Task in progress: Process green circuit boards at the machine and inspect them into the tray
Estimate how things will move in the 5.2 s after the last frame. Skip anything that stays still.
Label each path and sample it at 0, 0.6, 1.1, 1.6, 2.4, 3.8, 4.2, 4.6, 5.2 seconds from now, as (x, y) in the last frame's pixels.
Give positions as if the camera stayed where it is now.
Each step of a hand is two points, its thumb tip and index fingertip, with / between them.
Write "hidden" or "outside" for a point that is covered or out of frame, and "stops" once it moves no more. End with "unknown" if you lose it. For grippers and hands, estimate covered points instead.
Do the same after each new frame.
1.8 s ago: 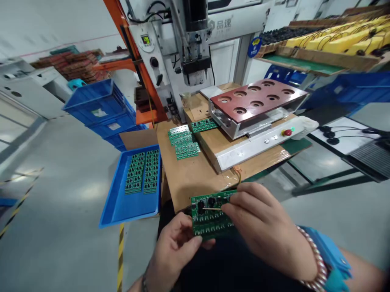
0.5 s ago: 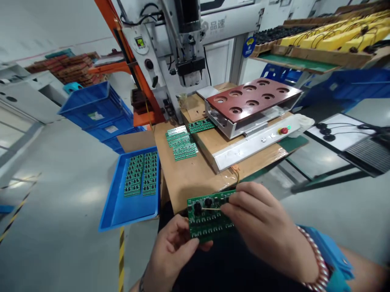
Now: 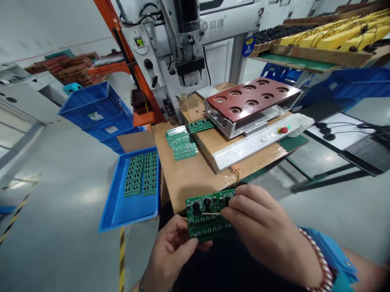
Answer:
thin wooden stick: (211, 213) (212, 211) (210, 215) (212, 210) (209, 209) (210, 209) (212, 213) (218, 210) (219, 207)
left hand: (199, 236)/(195, 235) (198, 238)/(194, 236) (198, 239)/(194, 237) (198, 239)/(193, 237) (197, 242)/(196, 238) stops
right hand: (233, 217)/(223, 220) (234, 217)/(224, 219) (230, 220)/(221, 221) (232, 215)/(222, 216) (230, 216)/(220, 216) (232, 215)/(221, 216) (233, 218)/(224, 220) (242, 214)/(228, 215) (241, 212)/(229, 214)

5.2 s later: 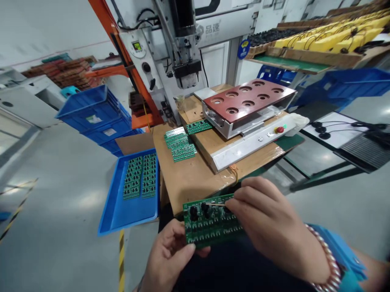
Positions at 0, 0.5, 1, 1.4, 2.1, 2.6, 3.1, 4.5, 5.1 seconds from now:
green circuit board panel with black components: (214, 219) (213, 219) (212, 215) (221, 227) (226, 233) (225, 231) (225, 232) (218, 224) (218, 223)
thin wooden stick: (218, 205) (218, 205) (216, 210) (219, 208) (222, 210) (221, 206) (221, 210) (219, 211) (218, 216)
right hand: (238, 210)/(227, 212) (239, 211)/(227, 212) (237, 215)/(230, 222) (240, 202)/(232, 209) (232, 195)/(239, 206) (229, 193)/(243, 205) (230, 196)/(245, 206) (244, 218)/(233, 220) (243, 220)/(228, 217)

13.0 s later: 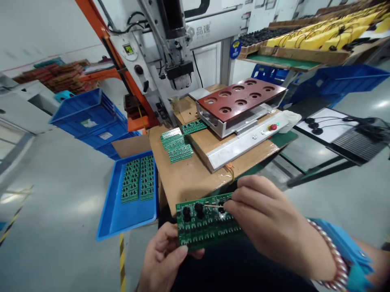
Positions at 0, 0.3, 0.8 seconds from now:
thin wooden stick: (214, 206) (213, 211) (212, 217)
right hand: (236, 211)/(225, 212) (234, 215)/(222, 216) (233, 220)/(223, 222)

